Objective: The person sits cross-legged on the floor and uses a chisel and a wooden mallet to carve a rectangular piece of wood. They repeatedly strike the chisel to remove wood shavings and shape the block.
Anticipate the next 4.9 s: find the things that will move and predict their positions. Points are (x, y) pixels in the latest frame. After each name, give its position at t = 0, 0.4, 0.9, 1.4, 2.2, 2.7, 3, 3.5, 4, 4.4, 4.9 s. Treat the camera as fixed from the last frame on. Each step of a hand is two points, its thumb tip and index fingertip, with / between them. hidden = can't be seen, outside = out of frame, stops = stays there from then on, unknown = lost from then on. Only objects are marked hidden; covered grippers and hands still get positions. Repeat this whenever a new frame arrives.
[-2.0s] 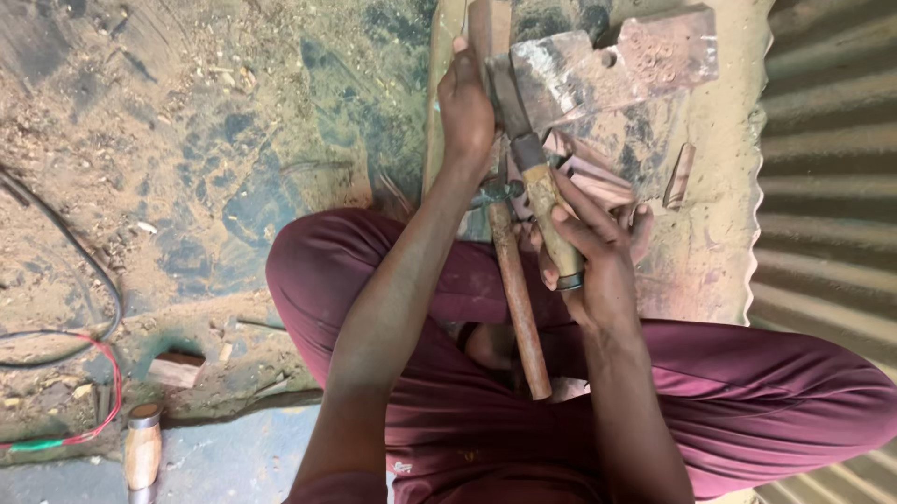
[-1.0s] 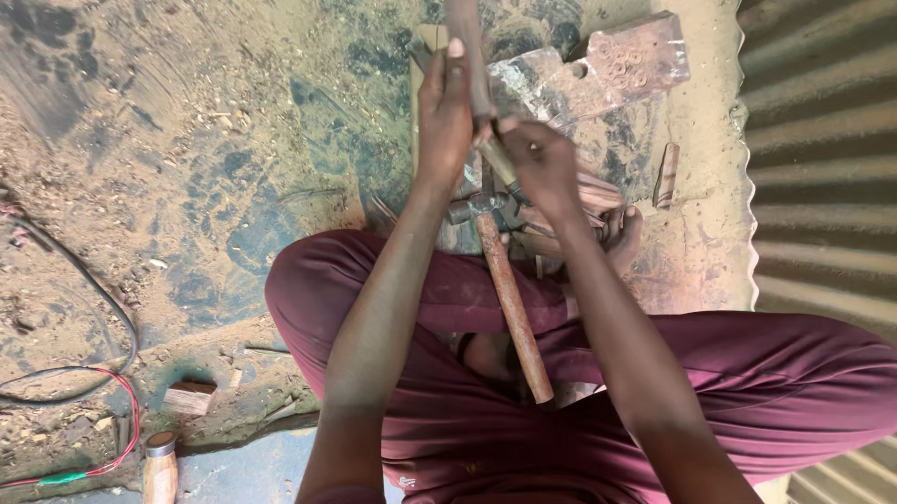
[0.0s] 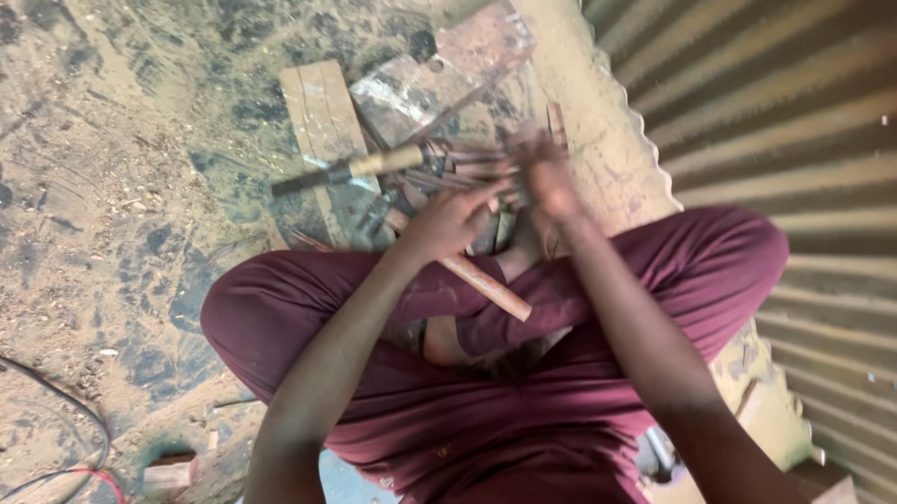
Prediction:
narrow chisel with yellowish wooden handle: (350, 169) (350, 169) (350, 169) (350, 169) (350, 169) (350, 169) (350, 169) (339, 171) (346, 175) (340, 205) (376, 202)
hammer with reddish wooden handle: (448, 259) (451, 233) (466, 108) (343, 191) (499, 330) (432, 355) (506, 307) (509, 316) (475, 330) stops
dark reddish rectangular wood strip: (530, 151) (558, 102) stops
grey-brown wood strip: hidden hidden hidden hidden hidden hidden hidden hidden (486, 171) (429, 136) (321, 168)
left hand: (488, 211)/(503, 188) (484, 224)/(462, 228) (424, 86)/(436, 113) (241, 103)/(337, 192) (486, 261)/(498, 257) (440, 308)/(405, 350) (587, 329)/(555, 330) (390, 217)/(349, 164) (398, 211)/(377, 188) (390, 214)/(387, 205) (309, 181)/(313, 176)
right hand: (533, 132)/(522, 124) (614, 107)/(617, 109) (565, 244)/(595, 255) (550, 253)/(571, 246) (546, 258)/(551, 245) (483, 222)/(497, 263) (464, 274)/(461, 292) (453, 295)/(466, 311) (480, 165)/(469, 156) (447, 152)/(446, 141) (419, 220)/(425, 187)

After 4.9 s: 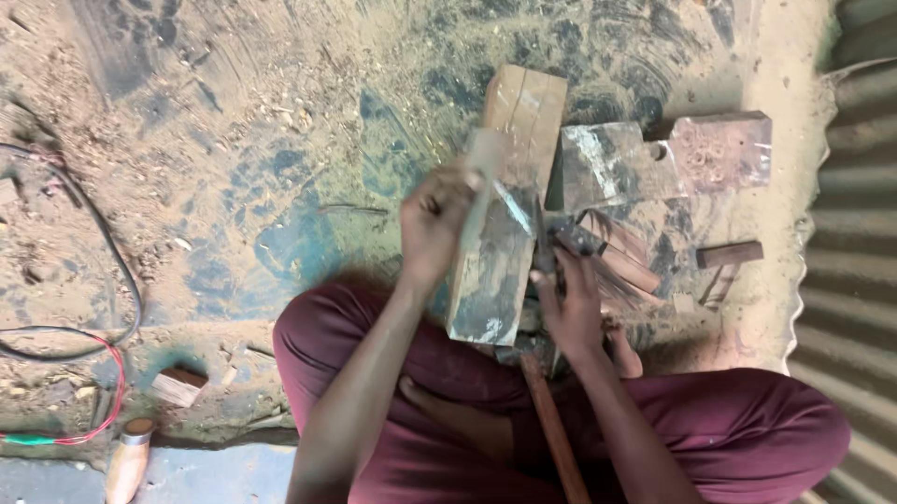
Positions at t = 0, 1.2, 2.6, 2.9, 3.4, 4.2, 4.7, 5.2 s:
narrow chisel with yellowish wooden handle: (548, 273) (610, 345) (597, 358) (612, 364) (578, 384) (433, 277) (386, 213) (316, 217)
grey-brown wood strip: (479, 179) (489, 235) (508, 212) (512, 219) (504, 233) (504, 233) (504, 233) (498, 270)
long pale wooden block: (507, 207) (507, 207) (507, 207) (507, 207) (507, 207) (507, 207) (505, 203) (485, 234)
left hand: (468, 192)/(475, 189) (485, 227)/(458, 209) (517, 244)/(505, 226) (537, 260)/(535, 242) (553, 328)/(577, 318) (405, 189)/(411, 199) (399, 150)/(403, 161) (328, 153)/(335, 164)
right hand: (538, 277)/(558, 248) (591, 327)/(585, 307) (574, 354)/(587, 317) (596, 360)/(593, 318) (629, 387)/(606, 356) (532, 272)/(533, 252) (447, 289)/(525, 238) (499, 337)/(523, 247)

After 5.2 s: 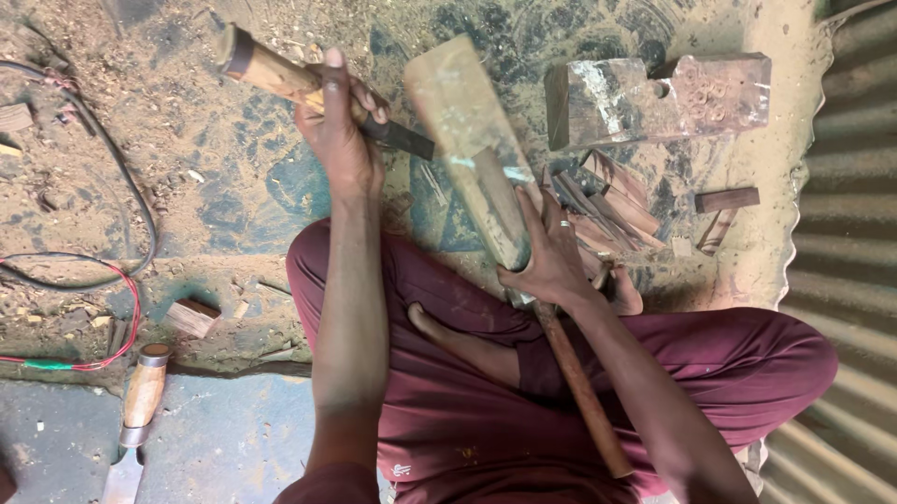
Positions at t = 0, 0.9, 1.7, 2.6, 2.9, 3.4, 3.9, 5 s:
narrow chisel with yellowish wooden handle: (329, 98) (323, 99) (439, 119) (484, 130) (502, 146) (484, 144) (494, 158) (512, 164)
grey-brown wood strip: (500, 196) (494, 146) (494, 209) (486, 212) (480, 219) (491, 216) (496, 218) (503, 220)
long pale wooden block: (486, 165) (479, 117) (475, 193) stops
left hand: (333, 64)/(340, 80) (309, 67)/(333, 87) (482, 113)/(468, 125) (531, 149)/(515, 138) (539, 166)/(523, 128) (531, 158)/(516, 152) (532, 181)/(524, 161) (537, 196)/(539, 168)
right hand: (498, 277)/(522, 186) (493, 207)/(521, 128) (491, 229)/(508, 194) (497, 228)/(501, 190) (494, 230)/(497, 186) (496, 229)/(495, 191) (493, 230)/(495, 191) (504, 235)/(515, 198)

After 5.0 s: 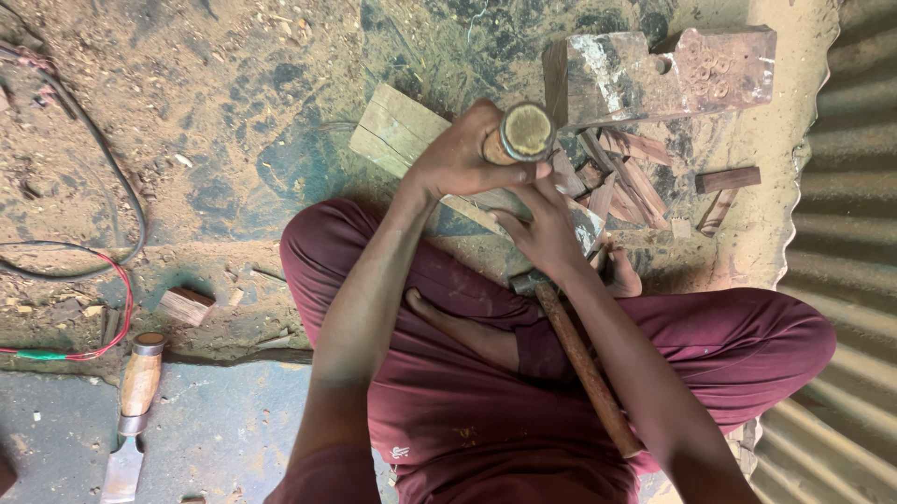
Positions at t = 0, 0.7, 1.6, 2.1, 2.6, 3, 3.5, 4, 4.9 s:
narrow chisel with yellowish wooden handle: (507, 147) (501, 120) (511, 119) (495, 121) (326, 60) (463, 78) (487, 88) (523, 111) (525, 131)
hammer with reddish wooden handle: (582, 360) (574, 327) (692, 276) (576, 273) (578, 257) (577, 255) (575, 256) (589, 263) (862, 223)
grey-brown wood strip: (500, 202) (498, 183) stops
left hand: (533, 180)/(535, 151) (535, 160)/(533, 137) (526, 166)/(529, 129) (521, 157)/(525, 101) (320, 27)/(315, 24) (515, 85)/(482, 99) (535, 114)/(506, 111) (558, 149)/(552, 118) (550, 167)/(557, 147)
right hand: (497, 220)/(508, 183) (561, 330)/(566, 287) (639, 207)/(654, 156) (552, 225)/(566, 183) (537, 226)/(548, 189) (538, 226)/(551, 189) (537, 231)/(547, 193) (550, 218)/(561, 181) (645, 223)/(652, 174)

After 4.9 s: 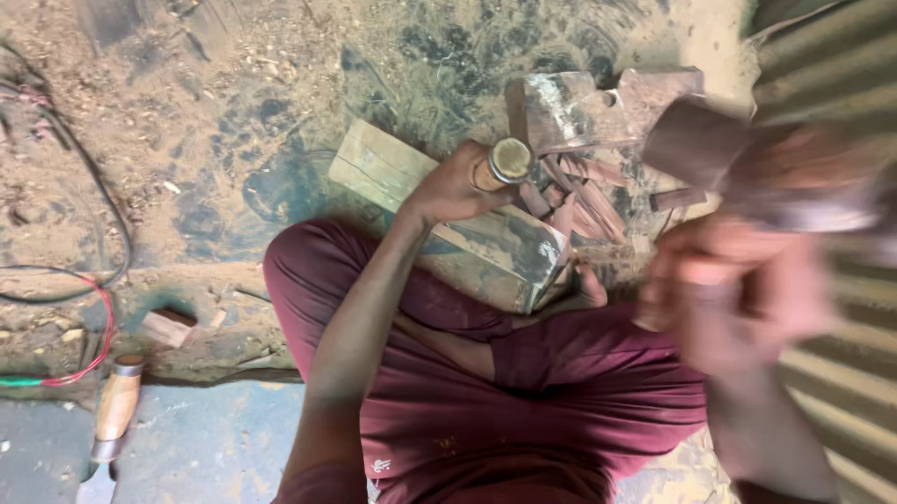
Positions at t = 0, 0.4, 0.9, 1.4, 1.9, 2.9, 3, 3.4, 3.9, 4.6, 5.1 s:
narrow chisel with yellowish wooden handle: (493, 171) (477, 160) (367, 125) (461, 168) (332, 137) (510, 162) (511, 162) (516, 176) (519, 182) (456, 140) (383, 143)
hammer with reddish wooden handle: (729, 238) (601, 250) (538, 291) (535, 274) (533, 281) (543, 296) (561, 296) (782, 302) (625, 220) (590, 250) (536, 286)
left hand: (518, 202)/(522, 184) (510, 187)/(509, 166) (385, 93)/(381, 101) (481, 169)/(486, 157) (353, 111)/(341, 104) (542, 184)/(537, 175) (543, 186)/(540, 173) (541, 204)/(543, 185) (543, 208)/(544, 186) (496, 157)/(488, 151) (383, 106)/(392, 113)
right hand: (597, 248)/(597, 205) (586, 234)/(591, 196) (519, 272)/(528, 241) (512, 260)/(521, 232) (510, 266)/(516, 230) (521, 276)/(529, 244) (544, 278)/(551, 242) (704, 257)/(719, 218) (607, 224)/(612, 172) (569, 244)/(572, 200) (514, 260)/(524, 230)

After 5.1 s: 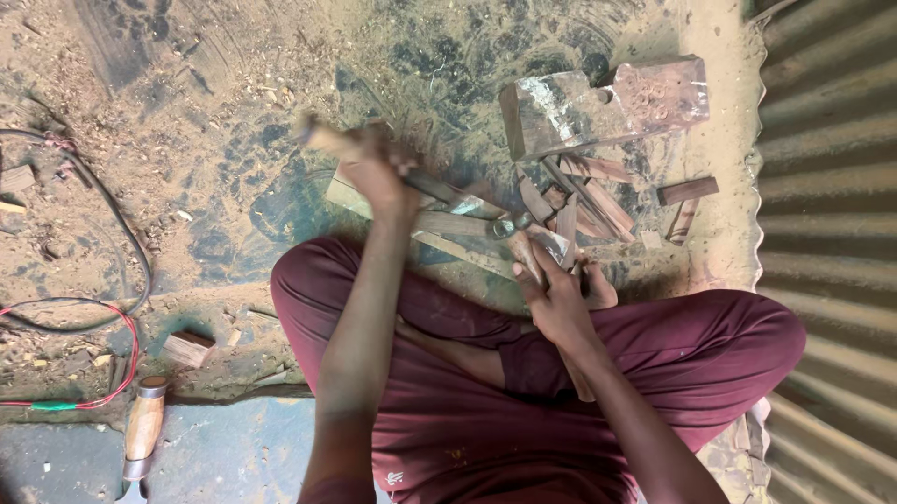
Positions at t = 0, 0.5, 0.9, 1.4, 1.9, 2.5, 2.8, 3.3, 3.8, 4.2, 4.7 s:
narrow chisel with yellowish wooden handle: (378, 160) (396, 164) (339, 129) (292, 162) (262, 126) (327, 136) (437, 159) (446, 170) (451, 171) (470, 184) (472, 182)
hammer with reddish wooden handle: (544, 294) (546, 294) (546, 296) (547, 301) (549, 298) (551, 301) (546, 297) (546, 298) (546, 297) (562, 281) (566, 210)
left hand: (376, 123)/(385, 130) (438, 151)/(423, 163) (375, 110)/(369, 131) (286, 97)/(305, 123) (275, 89)/(286, 112) (345, 121)/(343, 119) (483, 161)/(463, 169) (492, 179)/(467, 180) (495, 187)/(479, 185) (499, 208)/(491, 183) (498, 208)/(495, 194)
right hand: (519, 269)/(529, 236) (520, 269)/(534, 241) (518, 268)/(533, 238) (519, 271)/(533, 241) (519, 273)/(536, 244) (524, 278)/(537, 247) (519, 274)/(533, 241) (518, 273)/(534, 243) (519, 272)/(533, 242) (543, 260)/(549, 224) (558, 235)/(556, 187)

